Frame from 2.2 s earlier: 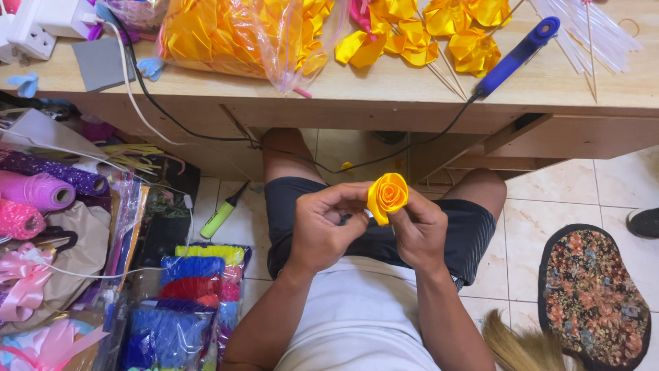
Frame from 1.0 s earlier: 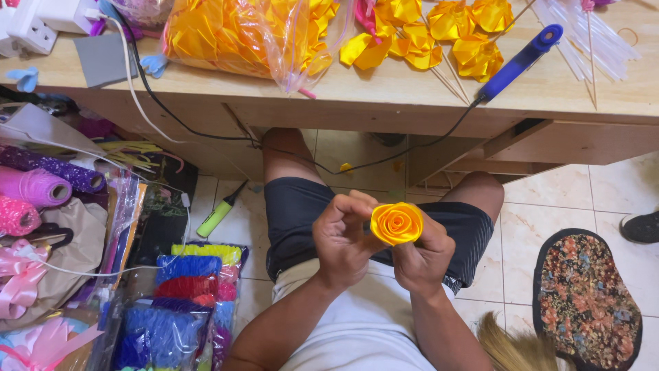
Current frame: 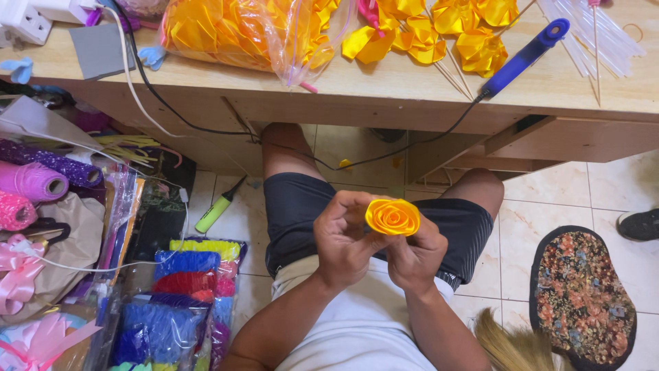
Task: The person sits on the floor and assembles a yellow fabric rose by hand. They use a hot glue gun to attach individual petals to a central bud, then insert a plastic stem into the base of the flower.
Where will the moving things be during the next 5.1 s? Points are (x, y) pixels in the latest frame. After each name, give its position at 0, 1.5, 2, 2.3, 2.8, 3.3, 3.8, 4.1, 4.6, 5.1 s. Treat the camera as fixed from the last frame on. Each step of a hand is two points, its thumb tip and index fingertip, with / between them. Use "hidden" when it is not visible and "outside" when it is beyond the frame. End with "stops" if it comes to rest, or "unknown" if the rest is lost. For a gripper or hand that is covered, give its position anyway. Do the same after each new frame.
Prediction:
yellow fabric rose on a stick: (392, 216) (334, 185) (327, 229) (340, 221) (325, 211) (320, 204) (308, 198) (314, 200) (316, 203) (296, 204)
blue hot glue gun: (527, 57) (527, 57) (527, 57) (527, 57) (527, 57) (570, 58) (458, 187) (408, 213) (408, 211) (415, 225)
yellow satin petal: (358, 42) (367, 51) (421, 162) (390, 202) (366, 201) (362, 195) (354, 186) (350, 186) (350, 186) (339, 179)
left hand: (393, 236)/(375, 200) (331, 209)/(334, 173) (375, 221)/(369, 211) (383, 216)/(377, 197) (360, 201)/(359, 191) (357, 195)/(359, 183) (351, 190)/(342, 176) (350, 191)/(339, 176) (352, 193)/(343, 177) (340, 187)/(330, 174)
right hand: (396, 232)/(387, 215) (383, 54)/(380, 44) (426, 162)/(454, 131) (400, 206)/(415, 186) (500, 103)/(534, 93) (535, 76)/(550, 58) (444, 209)/(440, 200) (399, 232)/(397, 227) (396, 221)/(400, 228) (410, 241)/(416, 247)

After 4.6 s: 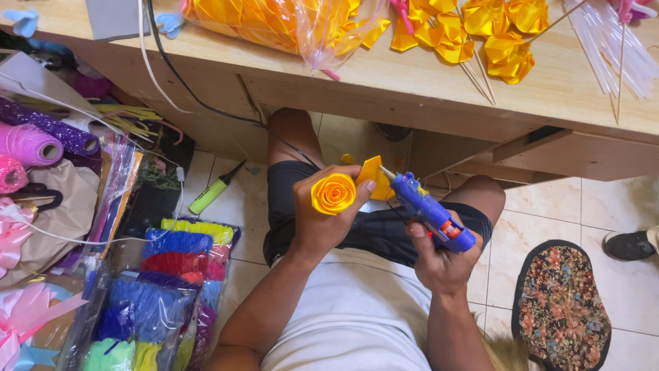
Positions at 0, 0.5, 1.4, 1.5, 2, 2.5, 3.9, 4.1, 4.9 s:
yellow fabric rose on a stick: (334, 193) (313, 192) (322, 196) (324, 197) (330, 197) (373, 217) (425, 204) (425, 203) (397, 201)
blue hot glue gun: (427, 210) (433, 224) (590, 54) (587, 55) (567, 67) stops
yellow satin petal: (375, 178) (364, 171) (382, 194) (383, 195) (386, 198) (396, 260) (369, 184) (372, 190) (377, 214)
left hand: (372, 186)/(363, 169) (360, 179)/(350, 165) (375, 196)/(368, 182) (376, 197)/(369, 182) (380, 200)/(374, 186) (387, 246)/(385, 231) (370, 191)/(361, 188) (372, 195)/(363, 193) (381, 213)/(373, 208)
right hand: (412, 219)/(414, 226) (423, 241)/(427, 247) (565, 71)/(570, 62) (554, 67)/(563, 74) (533, 97)/(601, 90) (383, 244)/(360, 197) (405, 207)/(414, 196) (404, 208)/(411, 196) (390, 209)/(389, 198)

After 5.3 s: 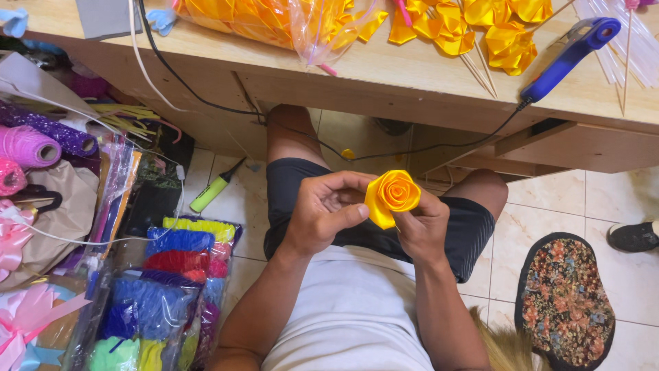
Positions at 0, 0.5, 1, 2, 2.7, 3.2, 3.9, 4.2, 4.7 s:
yellow fabric rose on a stick: (397, 192) (403, 185) (394, 194) (397, 195) (383, 194) (385, 198) (363, 218) (372, 210) (333, 204)
left hand: (372, 210)/(376, 189) (375, 212)/(382, 185) (388, 219)/(380, 181) (391, 226)/(369, 184) (384, 218)/(354, 180) (395, 231)/(360, 169) (401, 219)/(383, 223) (407, 243)/(391, 202) (378, 210)/(360, 195)
right hand: (392, 203)/(389, 192) (398, 196)/(395, 185) (391, 202)/(391, 188) (388, 211)/(389, 196) (382, 217)/(381, 201) (382, 219)/(380, 205) (361, 213)/(361, 214) (372, 221)/(374, 208) (401, 112)/(399, 106)

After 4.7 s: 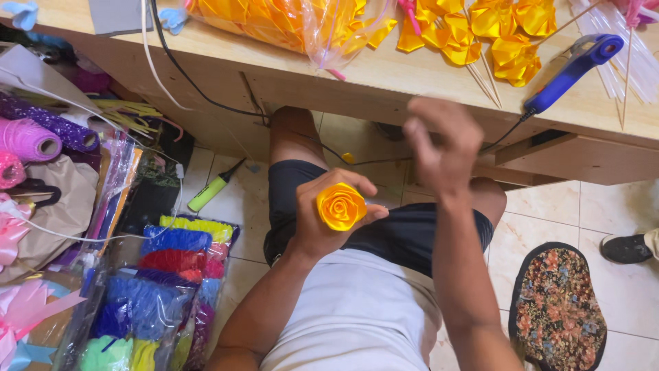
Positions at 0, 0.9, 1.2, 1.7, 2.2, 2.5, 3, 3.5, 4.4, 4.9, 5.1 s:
yellow fabric rose on a stick: (341, 206) (339, 192) (338, 188) (347, 192) (332, 181) (326, 178) (323, 177) (318, 175) (313, 177) (314, 181) (330, 194)
blue hot glue gun: (574, 70) (574, 70) (574, 70) (574, 70) (580, 67) (610, 66) (479, 197) (450, 199) (417, 219) (515, 166) (629, 102)
yellow satin petal: (459, 47) (412, 157) (383, 187) (388, 188) (381, 174) (372, 176) (375, 169) (374, 173) (366, 166) (372, 176) (390, 192)
left hand: (385, 214)/(368, 198) (381, 198)/(372, 177) (378, 202)/(368, 182) (374, 196)/(371, 186) (370, 182)/(365, 179) (364, 178)/(355, 170) (366, 177)/(356, 169) (365, 175)/(352, 165) (355, 173)/(343, 163) (359, 179)/(352, 174) (375, 197)/(368, 189)
right hand: (409, 118)/(408, 112) (426, 144)/(421, 143) (389, 191)/(382, 173) (403, 187)/(408, 175) (537, 68)/(610, 59) (572, 86)/(577, 73) (443, 206)/(440, 211) (430, 211)/(422, 219) (402, 229)/(411, 239) (493, 174)/(492, 183) (597, 108)/(595, 118)

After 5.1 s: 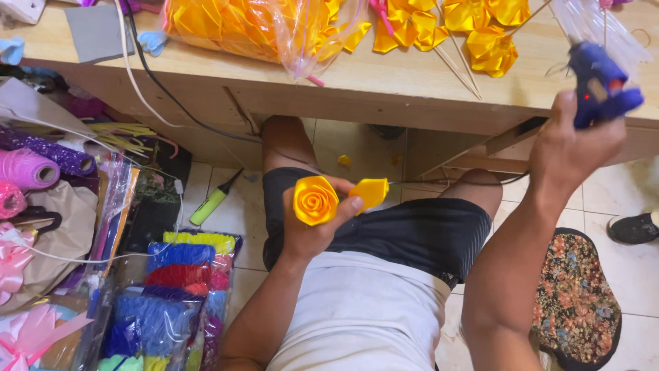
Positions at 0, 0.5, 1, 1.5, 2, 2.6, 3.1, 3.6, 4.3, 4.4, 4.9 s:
yellow fabric rose on a stick: (315, 200) (331, 210) (362, 229) (379, 203) (427, 191) (512, 193) (399, 192) (392, 190) (387, 188) (386, 188) (384, 196)
blue hot glue gun: (600, 85) (568, 46) (553, 56) stops
yellow satin petal: (370, 193) (381, 206) (395, 239) (385, 220) (377, 203) (353, 184) (362, 187) (362, 189) (366, 198) (367, 199) hidden
left hand: (359, 199)/(352, 192) (373, 214)/(365, 204) (381, 238)/(373, 232) (381, 224)/(366, 225) (373, 209)/(369, 204) (346, 189)/(329, 191) (354, 194)/(343, 193) (365, 199)/(352, 198) (366, 210)/(367, 200) (372, 211)/(368, 204) (379, 213)/(363, 201)
right hand: (573, 93)/(573, 102) (528, 63)/(547, 69) (428, 178)/(416, 161) (405, 175)/(386, 185) (389, 201)/(392, 199) (457, 199)/(465, 200) (393, 196)/(389, 203) (386, 195)/(382, 206) (383, 202)/(380, 197) (381, 201)/(378, 197) (380, 207)/(377, 201)

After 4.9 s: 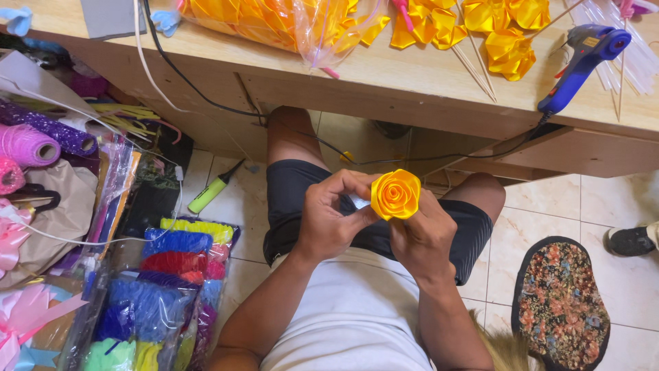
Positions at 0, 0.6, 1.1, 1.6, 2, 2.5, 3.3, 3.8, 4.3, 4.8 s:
yellow fabric rose on a stick: (395, 195) (388, 201) (382, 207) (374, 211) (368, 218) (368, 221) (341, 206) (346, 218) (340, 220) (331, 199)
yellow satin petal: hidden hidden hidden hidden hidden hidden (437, 24) (436, 27) (416, 133) (375, 194)
left hand: (391, 211)/(375, 198) (383, 223)/(370, 181) (385, 217)/(356, 191) (393, 260)/(389, 173) (394, 256)/(399, 212) (401, 257)/(400, 218) (377, 219)/(368, 201) (384, 224)/(369, 204) (375, 218)/(369, 202) (367, 198)/(364, 190)
right hand: (390, 205)/(386, 199) (380, 216)/(379, 207) (374, 218)/(371, 222) (368, 232)/(374, 211) (370, 240)/(375, 230) (376, 239)/(376, 237) (385, 188)/(387, 181) (433, 44)/(430, 22) (417, 137)/(417, 147) (395, 220)/(390, 207)

